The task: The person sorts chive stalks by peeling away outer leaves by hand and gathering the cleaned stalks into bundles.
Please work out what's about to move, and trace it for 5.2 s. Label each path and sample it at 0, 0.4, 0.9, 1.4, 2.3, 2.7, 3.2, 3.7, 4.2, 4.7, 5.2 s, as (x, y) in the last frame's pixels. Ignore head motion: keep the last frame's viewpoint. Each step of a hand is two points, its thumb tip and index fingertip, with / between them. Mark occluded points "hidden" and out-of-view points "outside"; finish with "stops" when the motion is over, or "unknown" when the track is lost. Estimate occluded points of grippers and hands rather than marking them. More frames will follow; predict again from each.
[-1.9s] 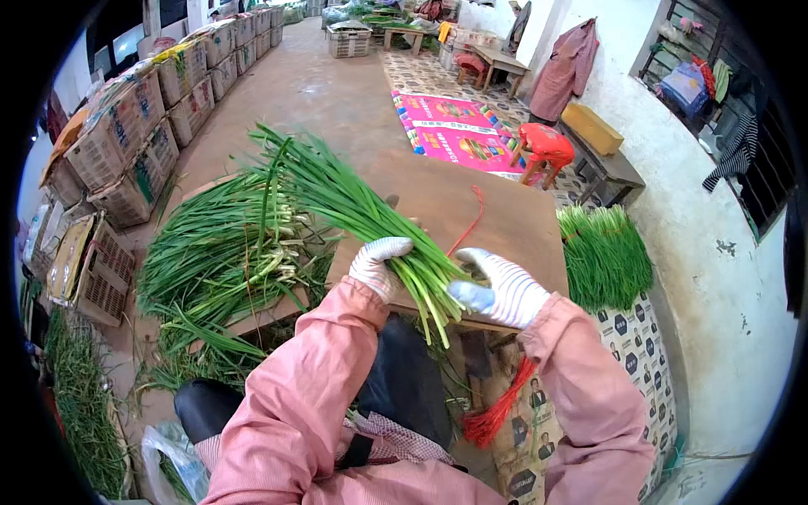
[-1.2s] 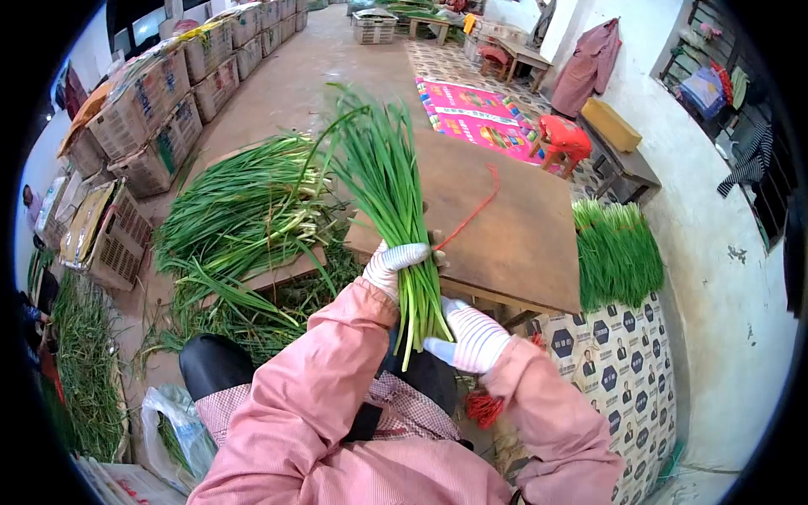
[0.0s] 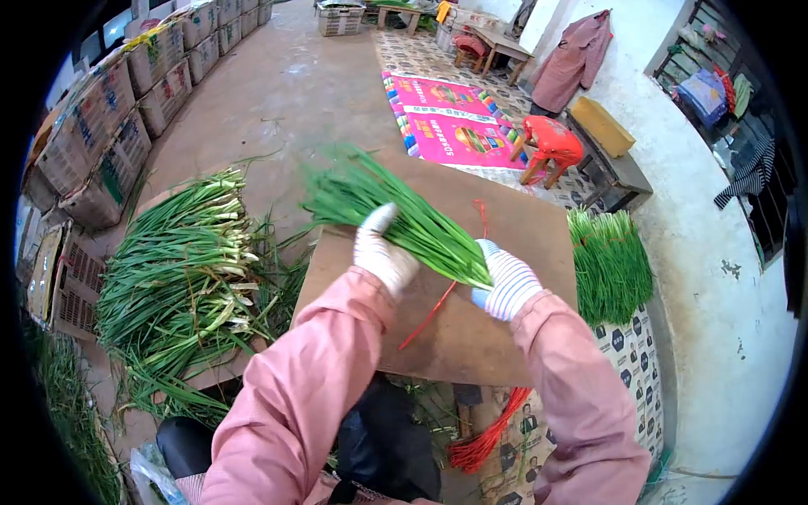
large bundle of cleaned chives: (404, 221) (426, 261) (428, 264) (429, 260) (422, 235) (447, 238) (456, 248) stops
small bunch of chive stalks: hidden hidden hidden hidden hidden hidden (168, 355) (179, 397) (162, 438) (133, 445) (146, 433)
left hand: (392, 207)/(401, 198) (325, 233)/(329, 233) (315, 259)/(316, 257) (393, 344)/(389, 325) (418, 366)/(420, 358) (245, 414)/(241, 393) (219, 462)/(205, 444) (204, 441)/(217, 434) (179, 450)/(185, 434) (129, 437)/(132, 422) (175, 447)/(183, 427)
right hand: (473, 286)/(472, 259) (524, 330)/(530, 277) (487, 334)/(496, 326) (528, 311)/(547, 288) (499, 299)/(512, 271) (514, 315)/(526, 276) (225, 333)/(215, 316) (243, 428)/(251, 417) (224, 477)/(226, 455) (252, 450)/(256, 436) (216, 484)/(221, 477)

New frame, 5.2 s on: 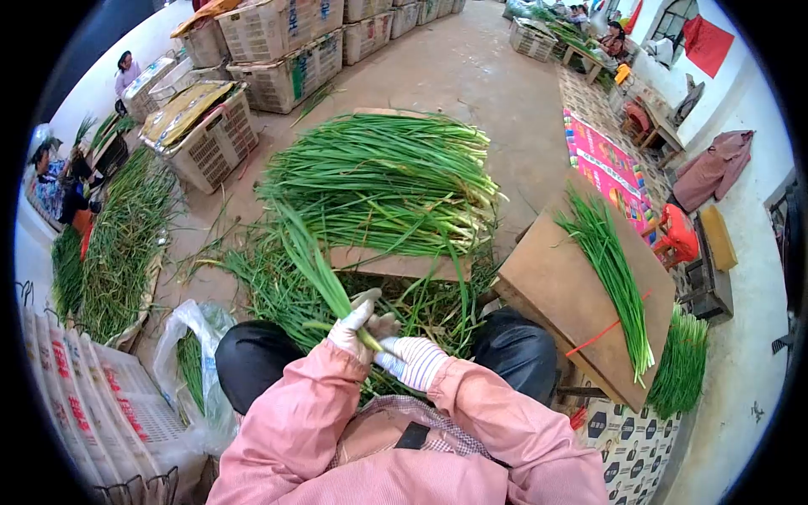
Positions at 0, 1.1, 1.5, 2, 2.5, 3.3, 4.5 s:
small bunch of chive stalks: (322, 278) (353, 204) (304, 312) (355, 304) (342, 304) (276, 304) (140, 296)
left hand: (364, 303)/(374, 292) (390, 220)/(388, 215) (354, 310)/(359, 307) (393, 332)/(389, 337) (377, 322)/(373, 328) (297, 308)/(301, 309) (150, 274)/(154, 258)
right hand: (379, 357)/(382, 354) (448, 260)/(449, 243) (441, 289)/(429, 313) (403, 354)/(405, 347) (389, 336)/(388, 335) (448, 356)/(456, 350) (411, 382)/(422, 372)

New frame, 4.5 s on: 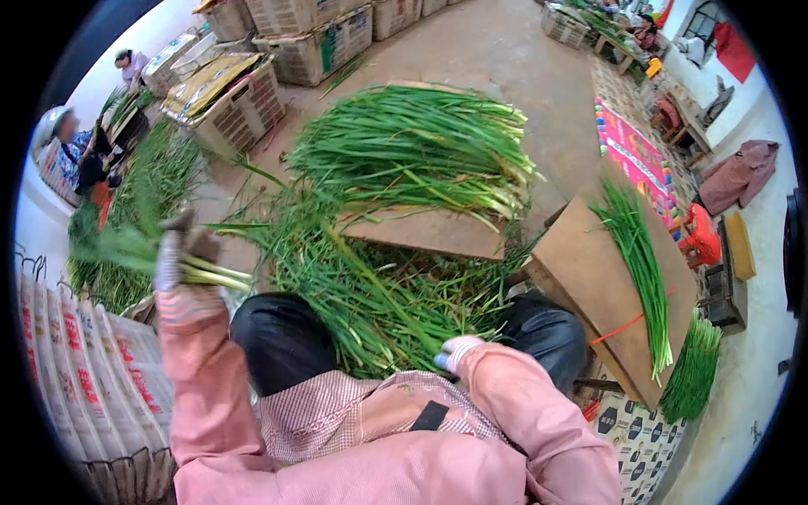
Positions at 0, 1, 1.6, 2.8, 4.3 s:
small bunch of chive stalks: (158, 259) (186, 231) (331, 233) (263, 235) (340, 271)
few unpeeled chive stalks: hidden (442, 153) (413, 168) (418, 202) (426, 198)
left hand: (170, 235)/(175, 219) (212, 195)/(210, 185) (378, 238)/(379, 228) (296, 221)/(295, 211) (377, 278)/(384, 272)
right hand: (437, 359)/(448, 350) (497, 171)/(510, 136) (472, 232)/(478, 182) (496, 233)/(498, 221) (498, 239)/(497, 248)

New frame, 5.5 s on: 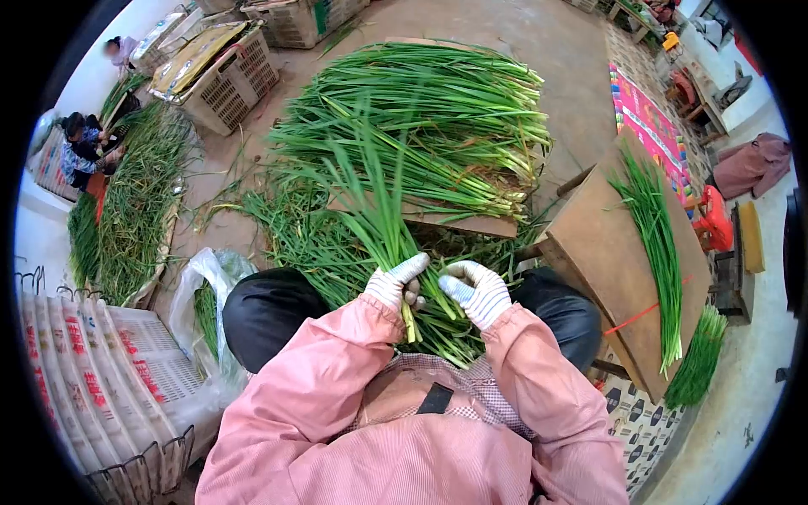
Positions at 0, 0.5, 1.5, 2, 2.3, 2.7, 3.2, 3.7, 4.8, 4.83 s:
small bunch of chive stalks: (383, 234) (362, 212) (381, 230) (371, 230) (343, 224) (347, 228) (325, 231) (378, 249) (289, 203) (299, 207)
left hand: (422, 255)/(411, 271) (407, 238)/(393, 251) (420, 255)/(411, 267) (408, 259)/(403, 268) (375, 244)/(374, 256) (375, 245)/(381, 251) (352, 236)/(353, 246) (406, 268)/(419, 267) (321, 202)/(333, 195) (328, 207)/(338, 200)
right hand: (440, 282)/(443, 274) (466, 287)/(470, 265) (441, 266)/(438, 267) (426, 280)/(427, 282) (434, 291)/(436, 297) (491, 244)/(500, 227) (445, 293)/(450, 285) (432, 281)/(419, 291) (500, 197)/(505, 175) (499, 198)/(504, 178)

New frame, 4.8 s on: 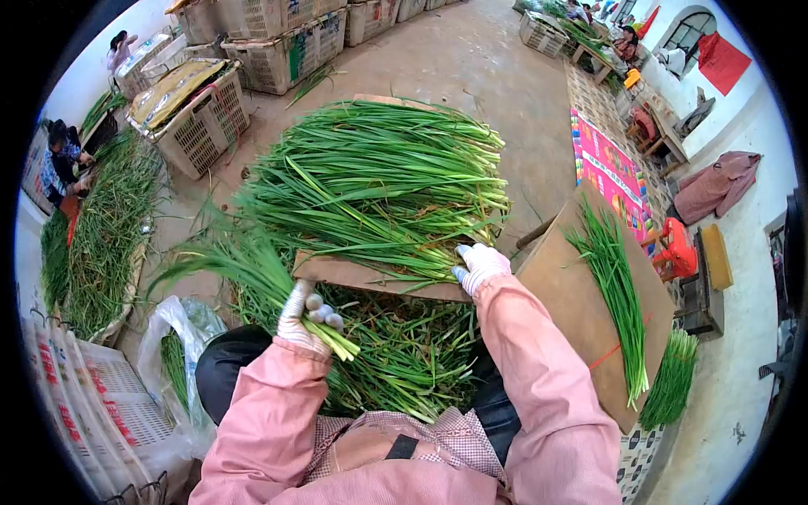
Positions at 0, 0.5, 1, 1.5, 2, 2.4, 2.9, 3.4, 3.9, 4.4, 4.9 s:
small bunch of chive stalks: (268, 280) (279, 290) (276, 289) (279, 281) (270, 285) (326, 321) (352, 309) (313, 318) (190, 258) (319, 287) (321, 308)
few unpeeled chive stalks: hidden (392, 227) (384, 195) (401, 174) (450, 127) (384, 309) hidden hidden hidden hidden hidden
left hand: (295, 282)/(304, 274) (320, 296)/(320, 286) (320, 301)/(319, 287) (328, 292)/(326, 277) (323, 297)/(324, 289) (364, 335)/(366, 338) (388, 331)/(388, 337) (357, 331)/(354, 344) (225, 259)/(232, 262) (345, 304)/(356, 305) (369, 337)/(370, 332)
right hand: (458, 267)/(462, 246) (475, 249)/(482, 236) (486, 198)/(488, 191) (544, 145)/(537, 133) (627, 162)/(631, 143) (459, 365)/(462, 349) (440, 384)/(428, 352) (412, 345)/(403, 339) (421, 376)/(419, 357) (394, 355)/(388, 352) (383, 386)/(391, 381)

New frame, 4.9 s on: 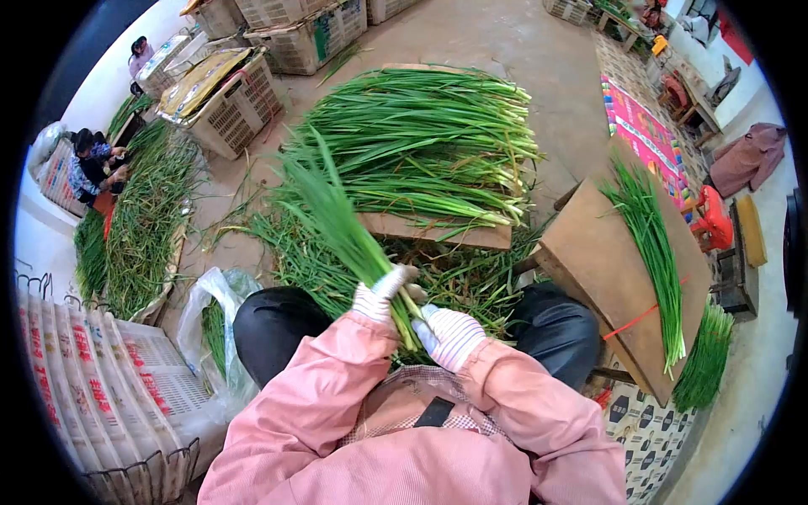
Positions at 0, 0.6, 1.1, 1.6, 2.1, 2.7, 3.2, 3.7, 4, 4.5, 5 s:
small bunch of chive stalks: (356, 246) (312, 235) (293, 259) (317, 266) (361, 273) (340, 283) (336, 288) (317, 266) (327, 235) (352, 286) (307, 277)
few unpeeled chive stalks: hidden (422, 190) (466, 136) (441, 126) hidden hidden hidden hidden hidden hidden hidden
left hand: (402, 270)/(404, 271) (331, 232)/(338, 228) (329, 252)/(332, 247) (371, 272)/(374, 266) (407, 296)/(409, 302) (389, 300)/(388, 298) (383, 303)/(387, 306) (375, 278)/(369, 281) (384, 261)/(375, 259) (399, 311)/(400, 313) (352, 291)/(348, 283)
right hand: (416, 327)/(425, 323) (495, 208)/(502, 205) (583, 136)/(579, 122) (535, 197)/(536, 178) (445, 343)/(443, 329) (420, 308)/(421, 298) (430, 308)/(422, 302) (445, 320)/(436, 317) (467, 340)/(478, 310) (426, 319)/(420, 329) (423, 340)/(433, 336)

